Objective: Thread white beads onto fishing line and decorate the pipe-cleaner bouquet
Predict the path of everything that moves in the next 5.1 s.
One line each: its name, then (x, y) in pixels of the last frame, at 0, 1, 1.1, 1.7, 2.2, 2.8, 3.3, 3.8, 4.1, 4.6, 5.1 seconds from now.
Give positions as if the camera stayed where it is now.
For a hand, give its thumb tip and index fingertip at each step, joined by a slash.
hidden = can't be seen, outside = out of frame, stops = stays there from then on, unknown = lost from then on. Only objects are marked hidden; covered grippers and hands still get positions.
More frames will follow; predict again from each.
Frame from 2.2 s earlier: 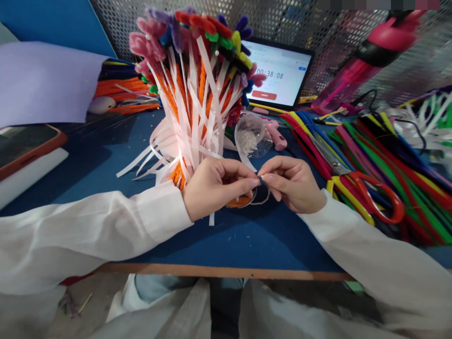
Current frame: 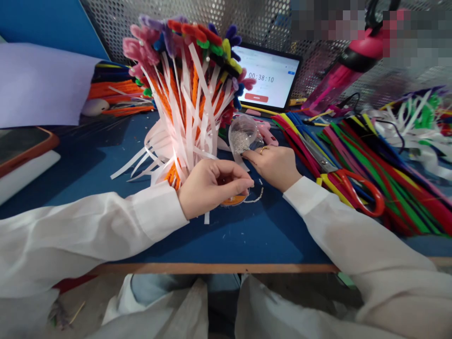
small white bead: hidden (260, 166) (260, 166) (259, 168) (255, 171) (252, 177) (250, 177) hidden hidden hidden hidden
left hand: (265, 187)/(250, 188) (257, 176)/(245, 182) (257, 177)/(245, 182) (255, 179)/(245, 182) (256, 186)/(245, 183) (258, 189)/(248, 188) (260, 187)/(252, 185) (264, 186)/(256, 179) (260, 184)/(252, 183) (263, 189)/(251, 187) (264, 191)/(250, 189)
right hand: (251, 156)/(246, 157) (258, 163)/(256, 167) (258, 164)/(256, 168) (258, 166)/(254, 168) (256, 169)/(253, 171) (254, 176)/(253, 178) (252, 180)/(251, 178) (257, 171)/(257, 172) (255, 173)/(252, 173) (245, 156)/(243, 156) (245, 156)/(244, 155)

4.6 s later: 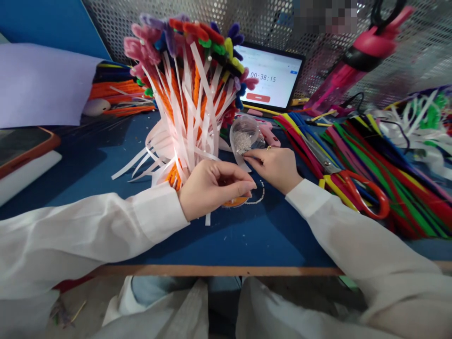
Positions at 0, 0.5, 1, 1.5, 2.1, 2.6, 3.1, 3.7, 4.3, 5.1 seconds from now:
small white bead: hidden hidden (264, 162) (262, 166) (260, 169) (258, 171) (258, 173) (256, 175) hidden hidden
left hand: (265, 191)/(253, 188) (267, 193)/(252, 190) (251, 174)/(246, 182) (256, 179)/(244, 182) (256, 179)/(243, 182) (258, 183)/(242, 184) (262, 192)/(246, 188) (263, 188)/(248, 189) (264, 190)/(258, 178) (262, 183)/(251, 183)
right hand: (246, 157)/(244, 156) (247, 156)/(245, 156) (262, 159)/(261, 165) (260, 165)/(257, 168) (260, 167)/(258, 170) (258, 169)/(257, 172) (257, 171)/(256, 174) (256, 174)/(255, 177) (261, 167)/(262, 170) (249, 155)/(248, 151)

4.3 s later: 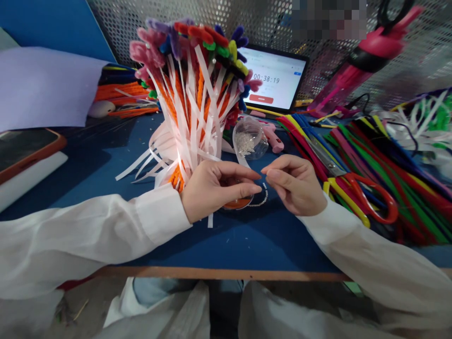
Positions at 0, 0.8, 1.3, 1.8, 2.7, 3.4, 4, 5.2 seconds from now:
small white bead: hidden hidden hidden hidden (267, 163) (266, 167) (263, 171) (263, 173)
left hand: (268, 193)/(261, 181) (266, 186)/(255, 185) (266, 189)/(255, 187) (267, 190)/(255, 186) (255, 176)/(247, 180) (260, 179)/(247, 183) (262, 184)/(248, 184) (263, 188)/(248, 186)
right hand: (265, 170)/(265, 173) (252, 157)/(250, 153) (255, 153)/(254, 153) (257, 154)/(255, 154) (263, 160)/(262, 167) (263, 163)/(262, 169) (260, 167)/(259, 174) (261, 170)/(259, 175)

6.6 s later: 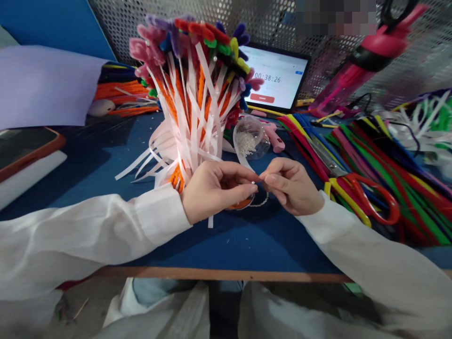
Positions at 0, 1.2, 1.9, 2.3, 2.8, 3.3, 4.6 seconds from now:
left hand: (260, 196)/(260, 183) (262, 191)/(257, 186) (262, 189)/(255, 186) (261, 192)/(255, 187) (263, 192)/(256, 189) (263, 186)/(253, 186) (264, 189)/(251, 187)
right hand: (263, 175)/(264, 181) (257, 179)/(260, 182) (257, 153)/(256, 152) (258, 154)/(256, 153) (259, 154)/(254, 153) (259, 153)/(256, 152) (261, 171)/(258, 174)

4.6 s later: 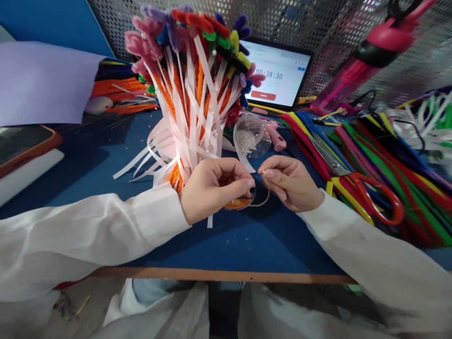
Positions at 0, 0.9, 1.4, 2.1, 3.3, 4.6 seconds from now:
left hand: (265, 189)/(251, 187) (265, 194)/(255, 192) (266, 195)/(257, 188) (265, 191)/(259, 186) (267, 193)/(256, 192) (264, 179)/(250, 184)
right hand: (262, 170)/(259, 173) (259, 177)/(257, 177) (257, 182)/(257, 179) (258, 180)/(259, 180) (253, 154)/(253, 154) (269, 165)/(268, 170)

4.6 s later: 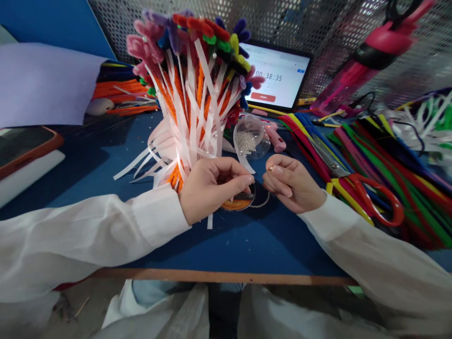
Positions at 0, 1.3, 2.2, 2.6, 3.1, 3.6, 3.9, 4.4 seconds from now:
small white bead: (271, 169) (265, 178) (261, 182) (259, 184) hidden hidden hidden hidden
left hand: (263, 180)/(250, 185) (262, 189)/(251, 187) (263, 195)/(252, 189) (267, 198)/(255, 195) (266, 193)/(261, 186) (267, 189)/(259, 189) (268, 192)/(258, 191) (270, 195)/(257, 192)
right hand: (269, 167)/(268, 171) (263, 176)/(264, 174) (256, 183)/(259, 181) (257, 186)/(258, 183) (263, 177)/(265, 178) (262, 179)/(261, 179) (257, 157)/(256, 155) (252, 155)/(247, 157)

